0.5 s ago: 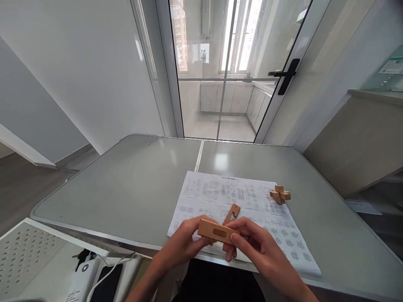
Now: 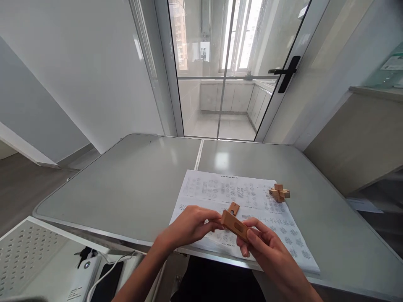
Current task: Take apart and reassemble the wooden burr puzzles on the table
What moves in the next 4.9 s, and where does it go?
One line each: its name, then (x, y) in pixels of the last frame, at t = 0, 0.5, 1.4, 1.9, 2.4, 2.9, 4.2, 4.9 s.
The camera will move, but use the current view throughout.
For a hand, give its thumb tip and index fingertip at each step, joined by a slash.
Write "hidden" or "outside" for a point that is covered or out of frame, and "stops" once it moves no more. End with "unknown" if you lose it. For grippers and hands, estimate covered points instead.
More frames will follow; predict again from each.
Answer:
flat brown wooden piece with side notch: hidden hidden (219, 203) (227, 210) hidden hidden (186, 180) (186, 180)
flat brown wooden piece with closed oval slot: (236, 226) (248, 226) (251, 223) (242, 221) (247, 217) hidden (201, 184) (201, 184)
flat brown wooden piece with side notch: (232, 211) (232, 211) (232, 211) (232, 211) (239, 217) hidden (193, 182) (193, 182)
left hand: (220, 225)/(219, 234) (229, 223)/(230, 232) (217, 202)/(215, 211) (225, 206)/(218, 214) (252, 231)/(245, 210) (223, 199)/(225, 186) (200, 224)/(210, 211) (197, 223)/(207, 212)
right hand: (247, 229)/(239, 231) (259, 232)/(249, 233) (257, 209)/(254, 217) (245, 205)/(243, 210) (258, 202)/(251, 201) (256, 202)/(252, 202) (250, 207)/(248, 210) (248, 208)/(245, 212)

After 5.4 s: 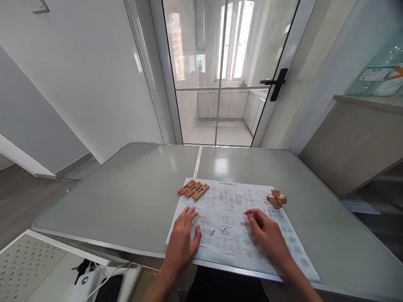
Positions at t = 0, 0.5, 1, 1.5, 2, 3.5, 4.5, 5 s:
pale wooden burr bar with notch: (276, 198) (276, 198) (276, 198) (276, 198) (275, 196) (252, 205) (218, 235) (219, 235)
pale notched wooden burr bar with dark marking: (279, 200) (279, 200) (279, 200) (279, 200) (278, 197) (254, 204) (218, 228) (218, 228)
pale wooden burr bar with wide notch: (275, 200) (275, 200) (275, 200) (275, 200) (274, 199) (252, 208) (218, 231) (218, 231)
left hand: (197, 226)/(200, 214) (197, 225)/(200, 214) (197, 225)/(200, 214) (197, 226)/(200, 215) (197, 225)/(201, 215) (202, 228)/(206, 217) (225, 248)/(223, 234) (227, 246)/(227, 236)
right hand: (247, 214)/(245, 218) (248, 213)/(245, 216) (249, 212)/(246, 213) (281, 201)/(286, 199) (279, 200)/(283, 203) (257, 200)/(261, 212) (226, 229)/(227, 242) (224, 230)/(232, 243)

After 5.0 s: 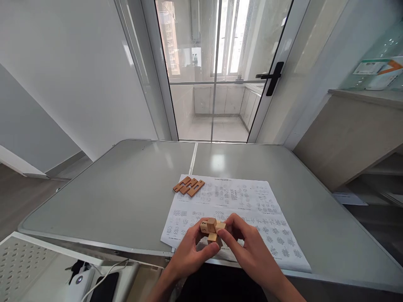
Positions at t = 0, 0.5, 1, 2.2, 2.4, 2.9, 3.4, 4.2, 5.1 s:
pale wooden burr bar with notch: (212, 233) (214, 228) (217, 226) (220, 227) (219, 229) (230, 220) stops
pale notched wooden burr bar with dark marking: (211, 226) (213, 221) (214, 218) (214, 214) (213, 215) (199, 210) (208, 217) (219, 229) (247, 217)
pale wooden burr bar with wide notch: (211, 229) (213, 224) (214, 223) (213, 223) (211, 225) (198, 220) (208, 225) (218, 224) (219, 218)
left hand: (221, 243)/(221, 233) (224, 238)/(222, 224) (228, 238)/(223, 222) (212, 211)/(220, 207) (208, 209)/(217, 209) (195, 205)/(207, 206) (209, 222)/(218, 224) (216, 231)/(217, 243) (220, 223)/(219, 210)
right hand: (218, 227)/(226, 240) (221, 221)/(229, 233) (224, 218)/(225, 226) (222, 215)/(213, 212) (218, 219)/(211, 213) (228, 222)/(225, 215) (214, 223)/(213, 228) (224, 231)/(231, 243) (247, 223)/(253, 233)

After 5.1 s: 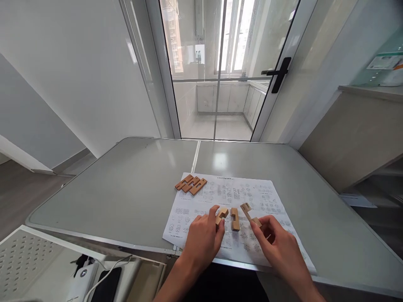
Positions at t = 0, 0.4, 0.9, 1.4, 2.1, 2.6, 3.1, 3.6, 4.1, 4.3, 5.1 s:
pale wooden burr bar with notch: (235, 219) (235, 219) (232, 222) (232, 222) (182, 206) (182, 204) stops
pale notched wooden burr bar with dark marking: (250, 216) (244, 218) (238, 220) (238, 221) (185, 203) (186, 201) (188, 198) stops
pale wooden burr bar with wide notch: (221, 216) (227, 218) (227, 225) (205, 218) (179, 210) (179, 208) stops
left hand: (222, 222)/(221, 209) (231, 228)/(229, 209) (241, 244)/(234, 208) (245, 240)/(237, 213) (191, 207)/(180, 196) (186, 209)/(175, 202) (178, 225)/(165, 237) (176, 227)/(164, 237) (176, 226)/(164, 236) (177, 225)/(165, 236) (179, 220)/(170, 236)
right hand: (249, 222)/(255, 232) (243, 225)/(252, 233) (241, 235)/(240, 225) (244, 231)/(244, 225) (245, 230)/(244, 229) (245, 229)/(243, 228) (248, 227)/(244, 228) stops

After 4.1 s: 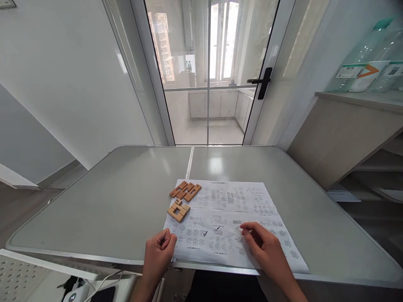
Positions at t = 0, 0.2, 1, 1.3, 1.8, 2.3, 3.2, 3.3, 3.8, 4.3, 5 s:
flat brown wooden piece with side notch: (178, 189) (178, 189) (178, 189) (178, 189) (185, 184) (215, 198) (228, 211) (228, 211) (226, 213) (222, 210) (209, 205)
flat brown wooden piece with closed oval slot: (193, 193) (193, 193) (193, 193) (193, 193) (196, 190) (219, 202) (233, 218) (232, 220) (228, 224) (223, 230) (225, 218)
flat brown wooden piece with side notch: (185, 191) (185, 191) (185, 191) (185, 191) (191, 187) (217, 199) (231, 215) (231, 215) (227, 217) (224, 220) (224, 220)
left hand: (172, 236)/(161, 248) (173, 236)/(161, 248) (175, 230)/(167, 247) (191, 204)/(187, 195) (196, 194)/(190, 188) (216, 205)/(216, 199) (227, 218)/(227, 210) (223, 214)/(224, 210) (225, 216)/(221, 217) (220, 209)/(218, 214) (203, 208)/(208, 209)
right hand: (244, 229)/(240, 231) (244, 230)/(240, 231) (243, 230)/(240, 232) (244, 230)/(240, 232) (244, 230)/(241, 232) (244, 229)/(240, 231) (245, 229)/(241, 229) (247, 228)/(243, 223) (238, 224)/(237, 217) (232, 232)/(237, 230) (230, 223)/(229, 228)

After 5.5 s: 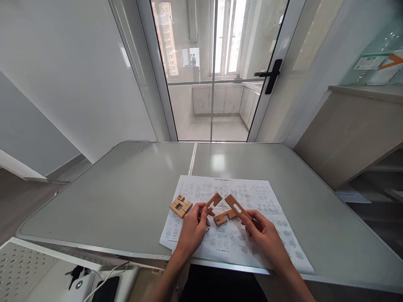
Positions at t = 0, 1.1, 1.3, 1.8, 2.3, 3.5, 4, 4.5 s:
flat brown wooden piece with side notch: (213, 201) (222, 204) (219, 206) stops
flat brown wooden piece with closed oval slot: (237, 208) (237, 210) (237, 210) (240, 209) (239, 209) (236, 208) (230, 210) (227, 213)
left hand: (209, 207)/(212, 208) (222, 217)/(219, 212) (226, 223)/(221, 218) (219, 215)/(221, 218) (224, 217)/(228, 216) stops
right hand: (242, 214)/(239, 217) (242, 216)/(239, 217) (243, 217)/(240, 218) (244, 216)/(241, 218) (242, 218)/(238, 216) (245, 224)/(238, 206) (242, 229)/(232, 209) (240, 229)/(229, 211)

